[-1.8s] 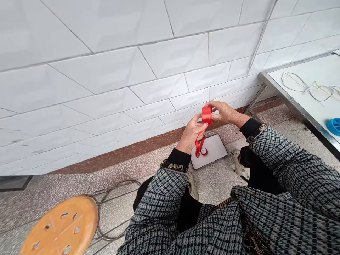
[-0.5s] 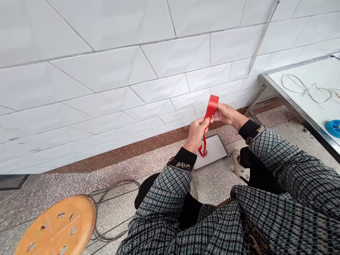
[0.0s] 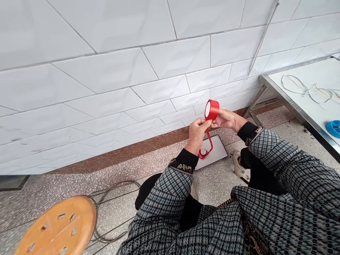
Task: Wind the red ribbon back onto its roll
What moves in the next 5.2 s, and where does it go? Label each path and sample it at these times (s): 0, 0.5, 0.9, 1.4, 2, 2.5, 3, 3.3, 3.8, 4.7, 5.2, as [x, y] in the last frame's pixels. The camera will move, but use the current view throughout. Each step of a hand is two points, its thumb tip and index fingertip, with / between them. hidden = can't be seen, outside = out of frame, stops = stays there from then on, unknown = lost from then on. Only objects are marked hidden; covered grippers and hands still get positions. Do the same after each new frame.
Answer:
red ribbon roll: [212, 110] [213, 111] [210, 113] [212, 108] [216, 102] [217, 102] [212, 108] [214, 106] [213, 109] [211, 115] [215, 106]
left hand: [213, 120]/[206, 127] [214, 122]/[210, 113] [212, 123]/[207, 114] [207, 116]/[203, 117] [212, 118]/[211, 124] [207, 116]/[208, 123] [214, 117]/[214, 124] [213, 116]/[213, 125] [213, 121]/[206, 116] [214, 123]/[209, 117] [212, 117]/[210, 124]
right hand: [205, 110]/[207, 115] [206, 111]/[207, 116] [205, 114]/[204, 114] [213, 110]/[208, 100] [219, 105]/[213, 95] [217, 104]/[214, 96] [208, 110]/[210, 111] [208, 109]/[210, 110] [207, 111]/[207, 115] [208, 116]/[207, 108] [211, 106]/[211, 106]

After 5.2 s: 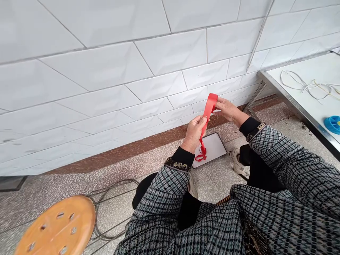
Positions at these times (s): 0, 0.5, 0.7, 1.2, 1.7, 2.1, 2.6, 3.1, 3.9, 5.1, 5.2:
red ribbon roll: [212, 103] [210, 108] [210, 108] [209, 110] [208, 113] [213, 102] [212, 104] [212, 107] [208, 111] [210, 106] [210, 106]
left hand: [209, 114]/[207, 122] [211, 116]/[207, 124] [210, 118]/[206, 114] [212, 121]/[207, 111] [212, 123]/[206, 113] [211, 116]/[208, 121] [212, 116]/[210, 121] [210, 119]/[206, 113] [211, 118]/[206, 113] [211, 114]/[209, 123] [209, 115]/[207, 121]
right hand: [208, 103]/[209, 103] [205, 107]/[204, 111] [205, 108]/[205, 112] [204, 110]/[203, 114] [206, 115]/[204, 109] [212, 105]/[211, 106] [207, 105]/[208, 108] [206, 107]/[206, 112] [205, 114]/[205, 108] [204, 105]/[207, 110] [203, 105]/[207, 111]

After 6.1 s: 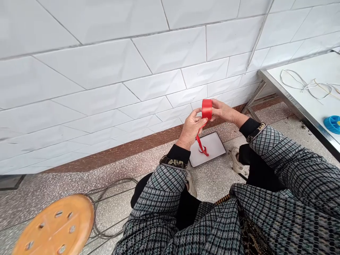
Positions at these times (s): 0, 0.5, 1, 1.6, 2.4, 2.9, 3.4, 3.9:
red ribbon roll: [207, 109] [212, 104] [210, 107] [210, 110] [208, 112] [213, 103] [212, 106] [212, 108]
left hand: [210, 118]/[205, 111] [208, 114]/[205, 118] [208, 118]/[204, 115] [213, 121]/[207, 111] [212, 119]/[206, 112] [210, 115]/[207, 121] [209, 117]/[206, 118] [212, 119]/[208, 109]
right hand: [203, 111]/[203, 106] [209, 104]/[210, 105] [204, 104]/[204, 111] [203, 110]/[204, 116] [205, 112]/[205, 109] [211, 106]/[210, 106] [206, 105]/[204, 110] [204, 107]/[204, 113]

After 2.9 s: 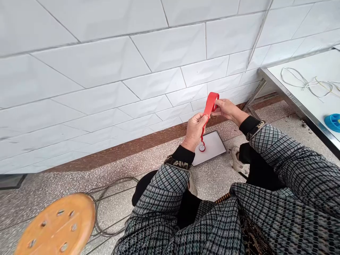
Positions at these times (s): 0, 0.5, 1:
left hand: [211, 113]/[207, 120] [209, 116]/[206, 116] [212, 118]/[208, 108]
right hand: [211, 104]/[210, 105] [206, 104]/[204, 109] [204, 106]/[204, 112]

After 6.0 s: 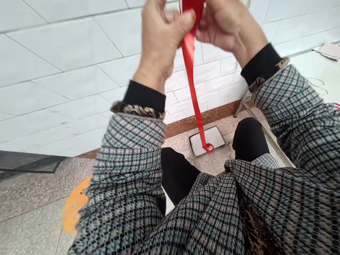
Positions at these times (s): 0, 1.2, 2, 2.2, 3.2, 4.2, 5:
red ribbon roll: [192, 8] [201, 84] [200, 86] [199, 87] [200, 91] [201, 84] [201, 89]
right hand: [191, 0]/[187, 7] [199, 90]/[200, 88] [200, 91]/[199, 90] [199, 92]/[197, 91] [199, 94]/[197, 94] [200, 90]/[200, 90] [197, 92]/[197, 94]

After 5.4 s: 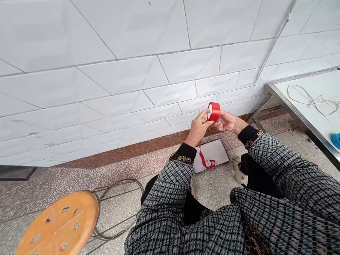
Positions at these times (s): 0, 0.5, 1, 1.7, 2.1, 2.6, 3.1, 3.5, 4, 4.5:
left hand: [213, 122]/[212, 113] [215, 120]/[210, 114] [214, 118]/[210, 109] [216, 121]/[211, 113] [214, 120]/[209, 113] [217, 118]/[210, 121] [218, 119]/[213, 125] [213, 121]/[212, 113] [215, 123]/[211, 114] [215, 125]/[211, 116]
right hand: [208, 112]/[209, 116] [209, 114]/[208, 112] [211, 110]/[211, 114] [209, 112]/[206, 116] [211, 110]/[211, 111] [213, 107]/[212, 109] [212, 109]/[211, 113] [211, 109]/[209, 114] stops

